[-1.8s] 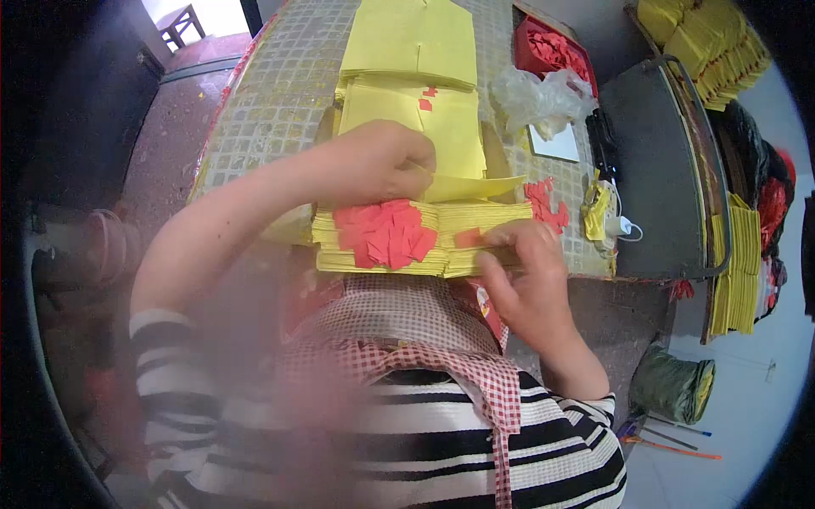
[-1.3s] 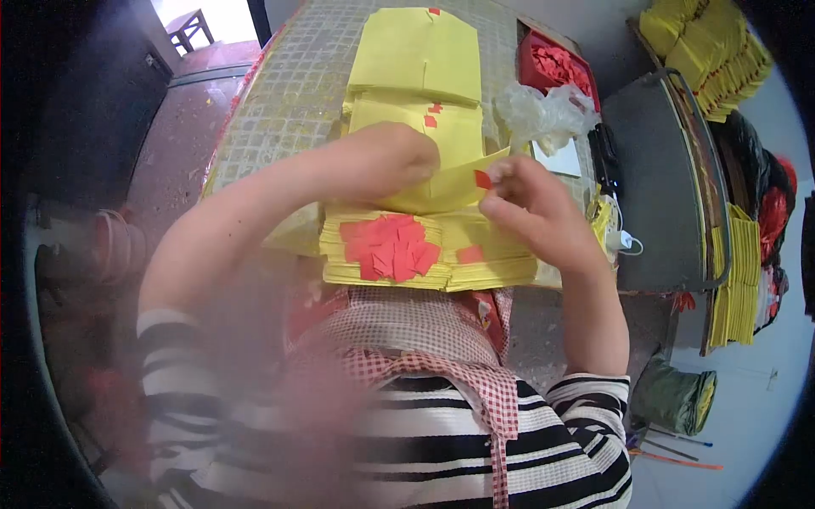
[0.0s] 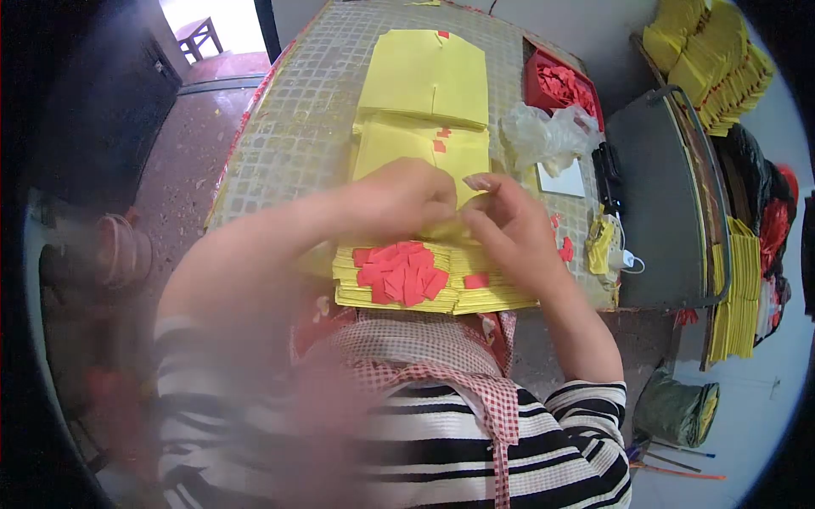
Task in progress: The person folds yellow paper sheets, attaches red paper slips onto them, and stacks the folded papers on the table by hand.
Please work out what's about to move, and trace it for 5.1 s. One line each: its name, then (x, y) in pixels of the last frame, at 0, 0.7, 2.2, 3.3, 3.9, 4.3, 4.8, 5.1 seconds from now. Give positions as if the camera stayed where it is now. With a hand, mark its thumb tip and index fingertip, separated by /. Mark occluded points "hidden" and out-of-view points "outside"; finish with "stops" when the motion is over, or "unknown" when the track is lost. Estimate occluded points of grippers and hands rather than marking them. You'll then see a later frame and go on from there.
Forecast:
yellow paper sheet: (448, 225) (449, 203) (458, 183) hidden hidden hidden hidden hidden
yellow paper sheet: hidden hidden (467, 235) (446, 229) (436, 221) (435, 224) (455, 183) (455, 183)
red paper slip: hidden hidden hidden (458, 210) (448, 187) (442, 171) (434, 152) (434, 152)
left hand: (447, 216)/(440, 209) (445, 213)/(443, 191) (437, 231)/(435, 219) (450, 210)/(445, 197) (448, 196)/(453, 179) (442, 197)/(455, 168) (448, 224)/(438, 210) (444, 224)/(433, 217)
right hand: (468, 219)/(470, 187) (465, 214)/(469, 205) (503, 300)/(516, 267) (474, 217)/(480, 191) (475, 236)/(474, 202) (460, 234)/(467, 227) (475, 223)/(476, 196) (506, 263)/(490, 235)

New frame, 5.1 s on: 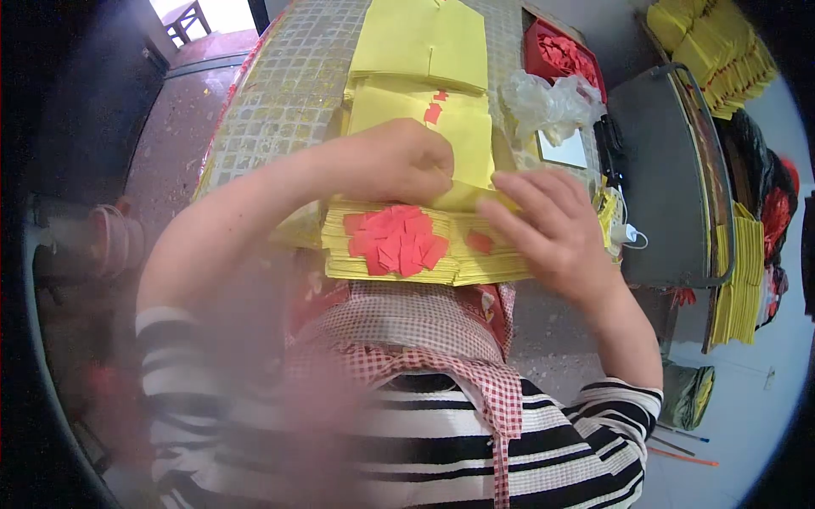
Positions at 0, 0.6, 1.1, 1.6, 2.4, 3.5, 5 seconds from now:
yellow paper sheet: (461, 197) (464, 198) (447, 192) (460, 196) (447, 200) (410, 176) (419, 166)
red paper slip: hidden hidden (471, 184) (456, 176) (449, 189) hidden (441, 124)
left hand: (442, 188)/(430, 182) (439, 195)/(433, 185) (444, 178)/(439, 169) (440, 194)/(433, 181) (423, 181)/(414, 172) (380, 165)/(385, 154) unknown
right hand: (510, 230)/(494, 199) (486, 252)/(501, 232) (479, 200)/(474, 183) (486, 177)/(492, 144) (476, 195)/(478, 160) (419, 149)/(426, 99) unknown

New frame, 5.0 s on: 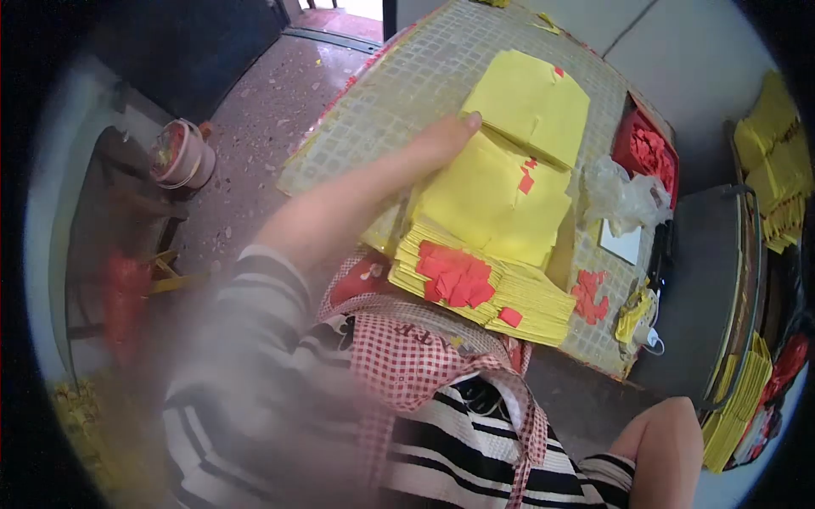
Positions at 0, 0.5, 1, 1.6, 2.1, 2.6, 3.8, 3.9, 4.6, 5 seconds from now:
tall stack of folded yellow papers with red tabs: (528, 107) (528, 107) (528, 107) (528, 107) (528, 107) (528, 107) (458, 52) (436, 39) (443, 43) (443, 43)
thin stack of folded yellow papers with red tabs: (497, 201) (497, 201) (503, 210) (516, 226) (526, 202) (538, 157) hidden hidden hidden hidden

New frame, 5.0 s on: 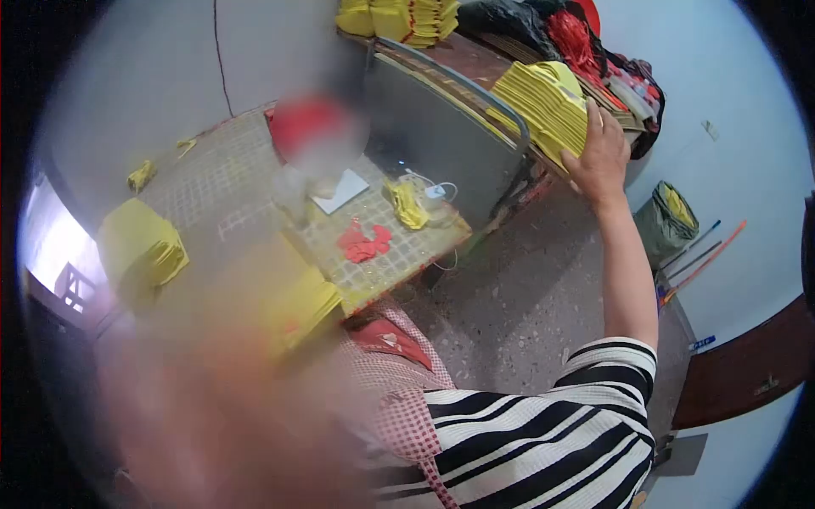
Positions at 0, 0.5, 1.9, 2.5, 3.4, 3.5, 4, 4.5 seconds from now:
thick bundle of yellow paper sheets: (548, 108) (550, 109) (547, 121) (569, 147) (574, 127) (543, 108) (215, 184) (243, 247)
left hand: outside/(236, 500) outside (556, 141)/(551, 136) (554, 161)/(552, 160) (544, 160)/(565, 142) (509, 149)/(528, 133) (189, 213)/(204, 184) (209, 276)/(220, 261)
right hand: (567, 147)/(589, 98) (571, 151)/(566, 102) (566, 94)/(569, 99) (593, 118)/(598, 113) (635, 139)/(650, 122) (611, 113)/(627, 89) (234, 140)/(235, 139) (248, 226)/(250, 230)

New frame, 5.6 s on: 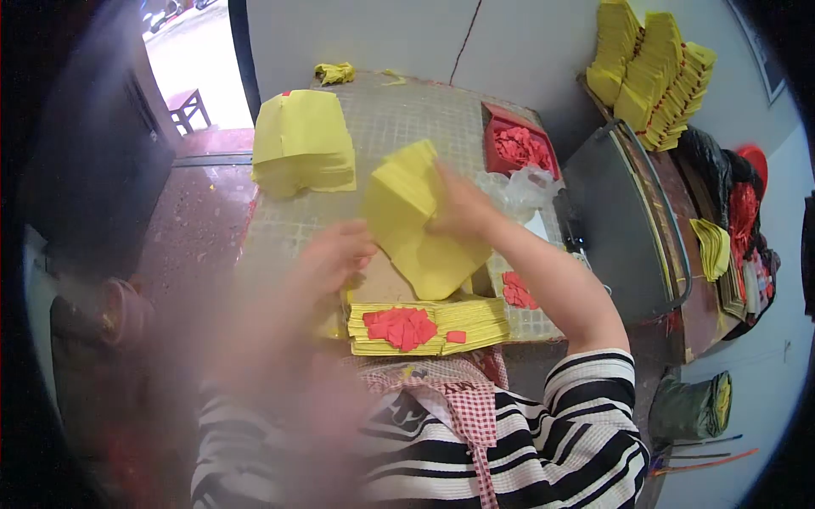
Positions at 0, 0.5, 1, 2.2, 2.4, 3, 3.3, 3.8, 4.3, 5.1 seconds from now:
thick bundle of yellow paper sheets: (423, 219) (401, 240) (424, 256) (422, 264) (422, 264) (422, 264) (420, 266) (425, 267) stops
pile of red paper slips: (400, 327) (400, 327) (400, 327) (400, 327) (400, 327) (400, 327) (400, 327) (400, 327) (422, 322) (416, 295)
left hand: (364, 243)/(364, 224) (316, 201)/(321, 196) (347, 202)/(371, 212) (431, 332)/(416, 316) (430, 328)/(419, 319) (344, 205)/(352, 204) (355, 221)/(364, 221) (353, 229)/(364, 226) (435, 324)/(420, 298) (436, 262)/(419, 265)
right hand: (431, 228)/(443, 161) (416, 245)/(372, 233) (455, 253)/(456, 190) (481, 322)/(479, 303) (487, 309)/(489, 282) (495, 217)/(481, 212) (483, 226)/(482, 215) (465, 262)/(494, 218) (492, 284)/(512, 244) (498, 294)/(515, 262)

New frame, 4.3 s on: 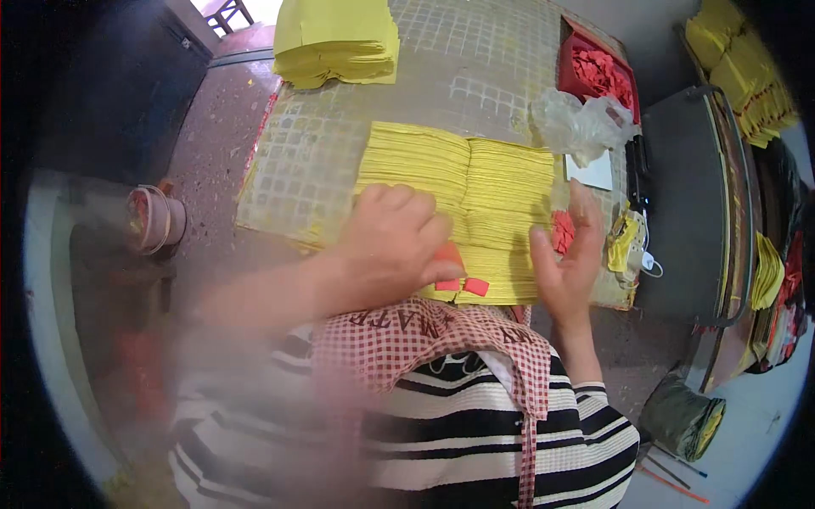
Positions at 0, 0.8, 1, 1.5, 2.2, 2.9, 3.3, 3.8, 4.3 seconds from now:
pile of red paper slips: (439, 258) (438, 222) (431, 213) stops
left hand: (452, 269)/(440, 231) (470, 188)/(447, 186) (433, 161)/(423, 151) (372, 130)/(373, 124) (467, 138)/(474, 142) (464, 156)/(475, 159) (461, 153)/(473, 157) (450, 135)/(458, 141) (445, 131)/(452, 136)
right hand: (538, 230)/(576, 188) (542, 244)/(573, 211) (549, 261)/(583, 227) (549, 272)/(563, 253) (580, 211)/(596, 198) (549, 166)/(591, 164) (562, 172)/(590, 176) (543, 141)/(546, 130) (480, 160)/(474, 157)

